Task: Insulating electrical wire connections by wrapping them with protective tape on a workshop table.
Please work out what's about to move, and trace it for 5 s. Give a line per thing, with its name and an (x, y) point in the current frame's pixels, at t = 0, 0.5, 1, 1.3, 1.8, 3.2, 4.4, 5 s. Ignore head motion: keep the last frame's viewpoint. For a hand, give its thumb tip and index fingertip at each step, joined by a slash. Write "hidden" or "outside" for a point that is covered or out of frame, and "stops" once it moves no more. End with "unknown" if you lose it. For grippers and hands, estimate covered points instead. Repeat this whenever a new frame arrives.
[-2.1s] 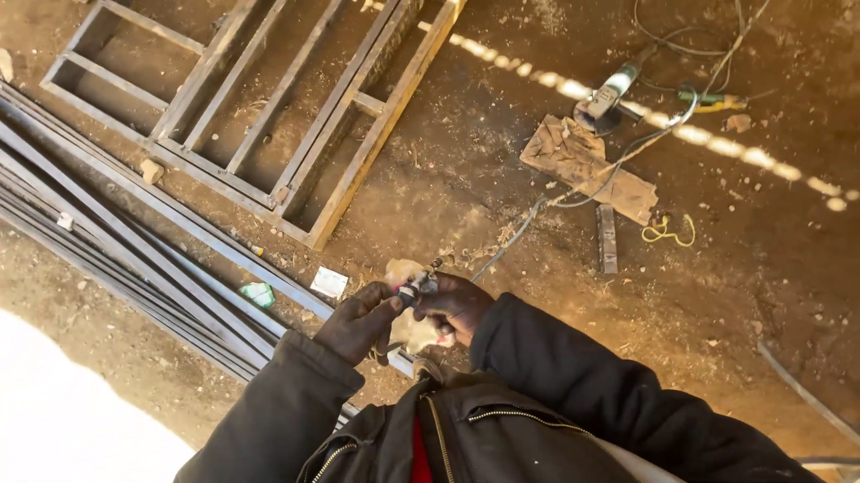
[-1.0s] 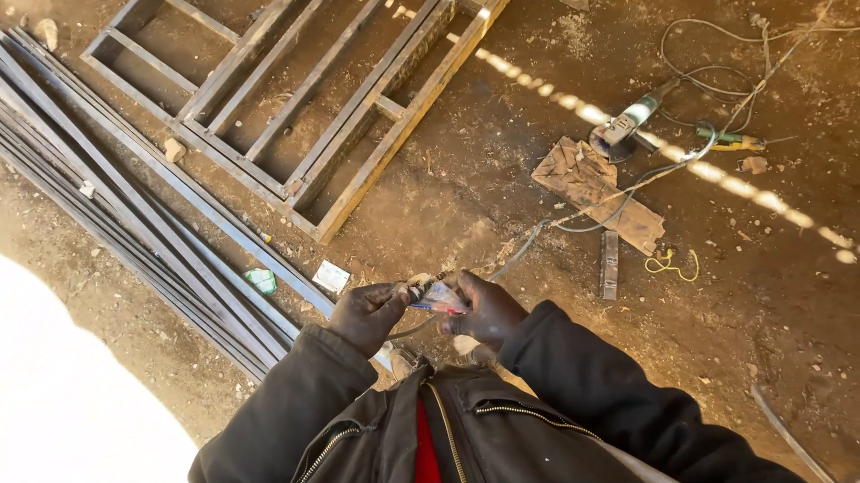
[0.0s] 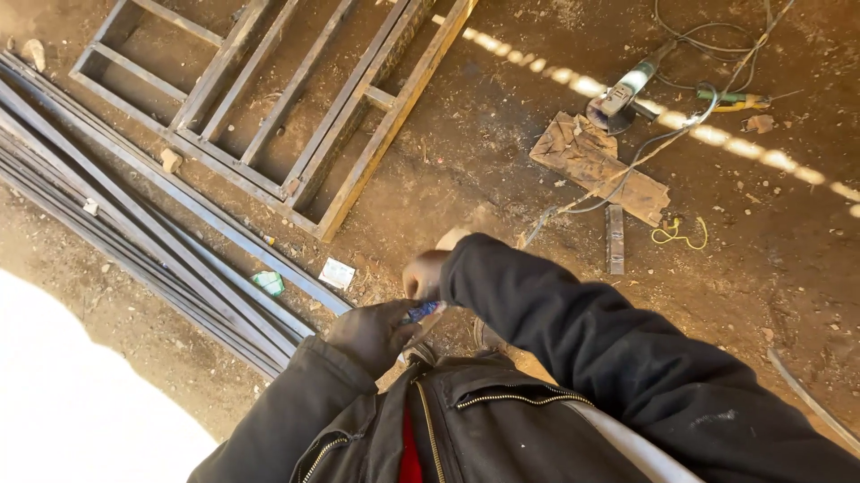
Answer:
grey electrical cable with spliced end: (419, 313) (416, 269) (382, 269) (438, 301) (408, 301) (413, 279) (440, 285) (440, 293)
thin translucent plastic strip: (450, 241) (415, 293) (420, 292) (404, 275) (420, 276) (427, 275) (453, 268) (442, 282)
left hand: (422, 327)/(411, 314) (401, 273)/(402, 294) (372, 269)/(379, 279) (440, 313)/(434, 316) (423, 313)/(409, 313) (425, 282)/(409, 292) (448, 283)/(443, 274) (448, 289)/(446, 283)
right hand: (414, 306)/(414, 303) (415, 303)/(409, 291) (445, 304)/(453, 307) (376, 254)/(396, 247) (404, 259)/(411, 252) (444, 259)/(456, 268) (455, 274)/(463, 260) (456, 280)/(456, 279)

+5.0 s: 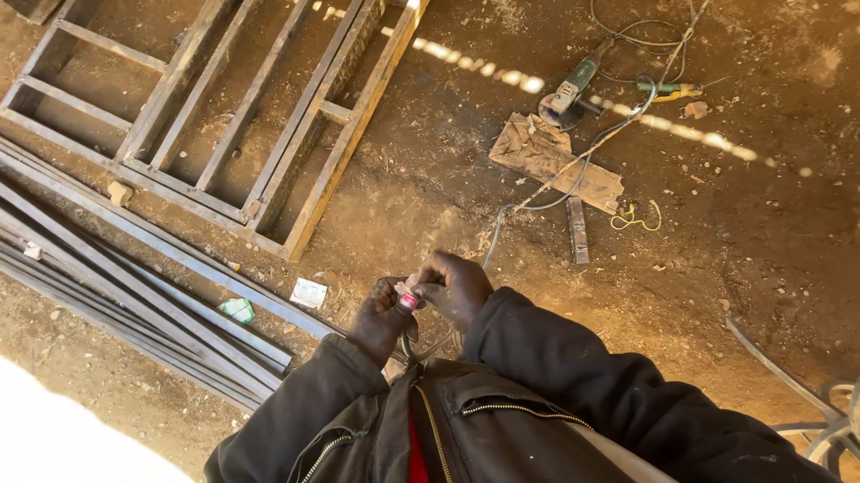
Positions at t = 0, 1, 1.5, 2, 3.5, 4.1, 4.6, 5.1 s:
grey electrical cable with spliced end: (407, 299) (413, 287) (407, 280) (414, 277) (419, 253) (441, 225) (373, 202) (344, 193)
thin translucent plastic strip: (407, 288) (417, 283) (423, 277) (415, 279) (435, 282) (438, 241) (370, 221) (341, 209)
left hand: (415, 294)/(412, 289) (406, 291)/(410, 282) (406, 288)/(404, 281) (405, 290)/(401, 277) (403, 252)/(431, 267) (429, 215)/(448, 242) (371, 209)/(378, 213) (341, 201)/(347, 205)
right hand: (420, 285)/(420, 284) (424, 293)/(421, 289) (430, 285)/(431, 291) (421, 294)/(420, 305) (454, 285)/(457, 304) (448, 254)/(444, 261) (386, 226)/(392, 239) (368, 210)/(365, 211)

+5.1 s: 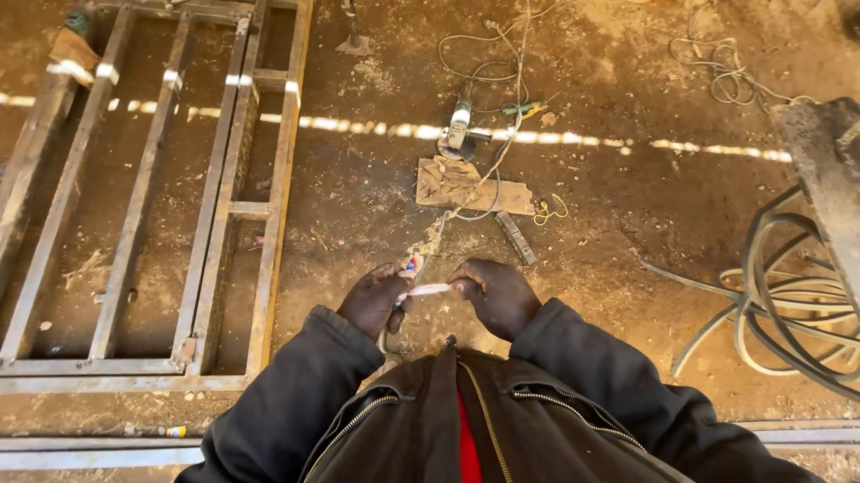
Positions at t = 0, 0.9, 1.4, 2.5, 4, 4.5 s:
grey electrical cable with spliced end: (406, 275) (377, 292) (376, 290) (378, 315) (356, 317) (341, 325)
thin translucent plastic strip: (429, 290) (376, 275) (374, 264) (378, 284) (339, 285) (305, 311)
left hand: (408, 284)/(412, 286) (388, 289)/(390, 283) (373, 291)/(389, 292) (380, 312)/(384, 322) (335, 313)/(342, 294) (333, 312)/(339, 321)
right hand: (460, 279)/(453, 282) (385, 283)/(379, 277) (382, 270)/(388, 277) (367, 267)/(372, 272) (333, 278)/(332, 263) (363, 310)/(333, 276)

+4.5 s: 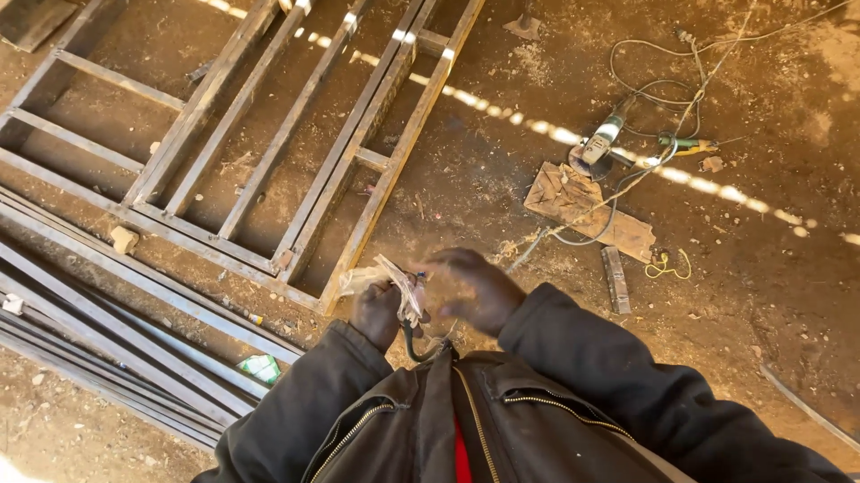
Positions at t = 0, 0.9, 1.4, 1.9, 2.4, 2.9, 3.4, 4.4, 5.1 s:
grey electrical cable with spliced end: (411, 303) (434, 300) (412, 299) (472, 277) (472, 281) (468, 288) (476, 264) (483, 191) outside
thin translucent plastic strip: (386, 278) (431, 333) (403, 304) (446, 262) (464, 279) (454, 274) (420, 261) (457, 170) outside
left hand: (408, 289)/(410, 299) (429, 313)/(426, 288) (395, 297)/(389, 300) (460, 280)/(455, 281) (464, 276)/(464, 275) (464, 278)/(456, 273) (445, 261)/(442, 259) (487, 197)/(488, 191) outside
right hand: (437, 307)/(422, 264) (421, 287)/(428, 290) (441, 285)/(436, 297) (479, 279)/(484, 267) (491, 264)/(486, 265) (470, 290)/(476, 283) (491, 260)/(488, 264) (499, 189)/(498, 191) outside

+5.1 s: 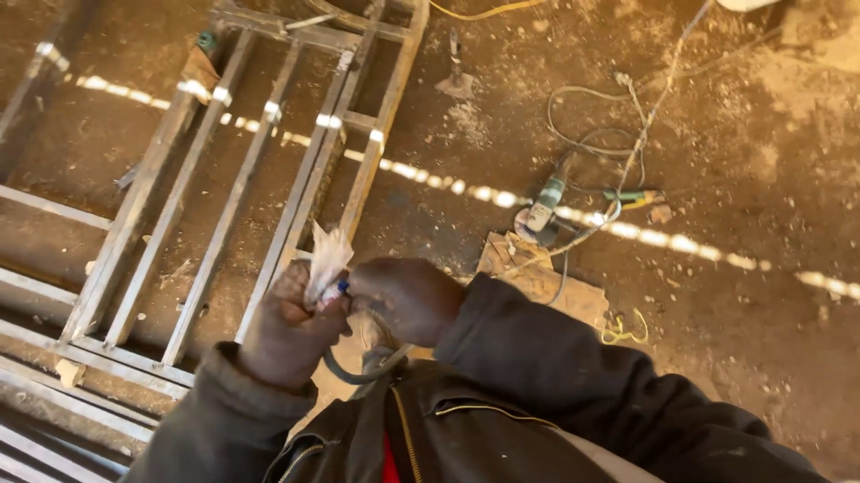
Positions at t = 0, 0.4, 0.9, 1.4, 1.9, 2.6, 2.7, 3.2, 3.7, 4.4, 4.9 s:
grey electrical cable with spliced end: (335, 293) (154, 185) (172, 180) (217, 136) (228, 144) (240, 179) (244, 182) (262, 172) (257, 139) (260, 151) (262, 154)
thin translucent plastic strip: (328, 260) (66, 148) (136, 153) (231, 124) (249, 152) (235, 160) (243, 165) (261, 162) (262, 130) (262, 136) (262, 140)
left hand: (342, 298)/(343, 290) (161, 184)/(163, 167) (162, 163)/(169, 161) (205, 101)/(211, 113) (234, 151)/(233, 151) (232, 167)/(231, 167) (238, 172)/(237, 172) (250, 152)/(249, 161) (247, 120)/(250, 130) (256, 137)/(256, 146) (257, 141)/(259, 148)
right hand: (351, 301)/(355, 296) (173, 162)/(176, 170) (188, 149)/(182, 155) (227, 114)/(221, 111) (223, 134)/(213, 126) (235, 160)/(239, 145) (234, 137)/(240, 146) (257, 148)/(266, 152) (257, 130)/(257, 127) (251, 144)/(249, 136) (273, 147)/(255, 136)

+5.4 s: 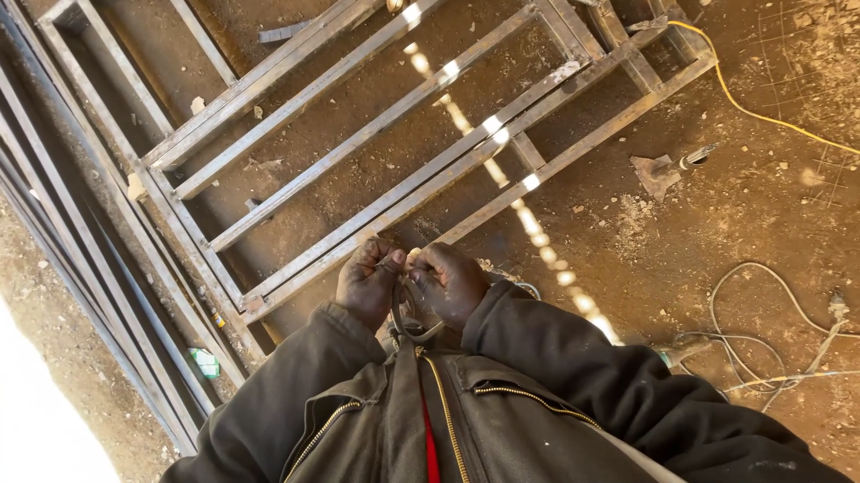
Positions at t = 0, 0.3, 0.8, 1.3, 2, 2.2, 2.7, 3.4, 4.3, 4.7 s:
grey electrical cable with spliced end: (399, 282) (391, 264) (395, 280) (395, 280) (401, 285) (407, 289) (425, 289) (431, 301) (428, 301) (429, 290)
thin translucent plastic strip: (411, 258) (407, 260) (410, 278) (407, 285) (419, 275) (417, 262) (433, 274) (426, 269) (421, 270) (425, 264)
left hand: (399, 250)/(401, 260) (377, 245)/(380, 250) (379, 251)/(380, 264) (377, 252)/(381, 263) (398, 263)/(398, 262) (400, 268)/(397, 256) (404, 273)/(403, 298) (436, 278)/(422, 284) (428, 271)/(413, 275) (418, 262)/(411, 267)
right hand: (411, 271)/(417, 272) (429, 278)/(438, 284) (427, 295)/(417, 293) (418, 306)/(405, 301) (432, 283)/(428, 261) (407, 295)/(424, 279) (432, 289)/(446, 275) (439, 287)/(449, 282) (432, 284)/(437, 261) (448, 264)/(439, 259)

